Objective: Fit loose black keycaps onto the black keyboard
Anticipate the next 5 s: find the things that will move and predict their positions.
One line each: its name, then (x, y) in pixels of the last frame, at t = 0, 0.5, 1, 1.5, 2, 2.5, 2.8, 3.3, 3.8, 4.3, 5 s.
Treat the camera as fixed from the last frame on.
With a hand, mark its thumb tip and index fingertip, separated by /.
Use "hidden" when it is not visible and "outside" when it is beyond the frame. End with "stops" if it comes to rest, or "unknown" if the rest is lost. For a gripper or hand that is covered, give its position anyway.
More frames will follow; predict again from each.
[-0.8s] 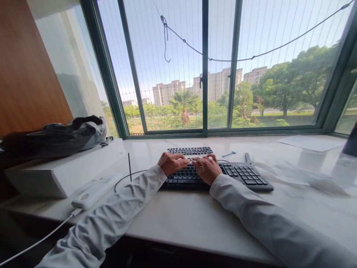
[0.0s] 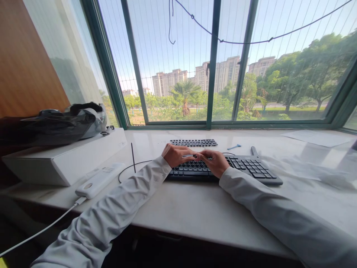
small black keycap: (195, 156) (178, 168) stops
left hand: (196, 159)/(196, 154) (178, 169)/(179, 165) stops
right hand: (197, 154)/(196, 160) (193, 163)/(190, 164) (192, 166)/(188, 168) (188, 172)/(184, 171) (181, 179)/(178, 173) stops

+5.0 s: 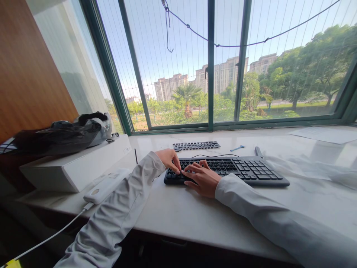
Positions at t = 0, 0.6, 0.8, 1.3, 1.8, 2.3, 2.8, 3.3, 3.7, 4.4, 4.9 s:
right hand: (185, 182)/(181, 174) (185, 182)/(179, 174) (185, 182)/(179, 175) (185, 181)/(180, 176) (185, 181)/(179, 176) (187, 177)/(182, 171) (187, 177)/(183, 172) (186, 178)/(180, 175) (185, 177)/(182, 178) (185, 177)/(182, 179) (188, 174)/(184, 175)

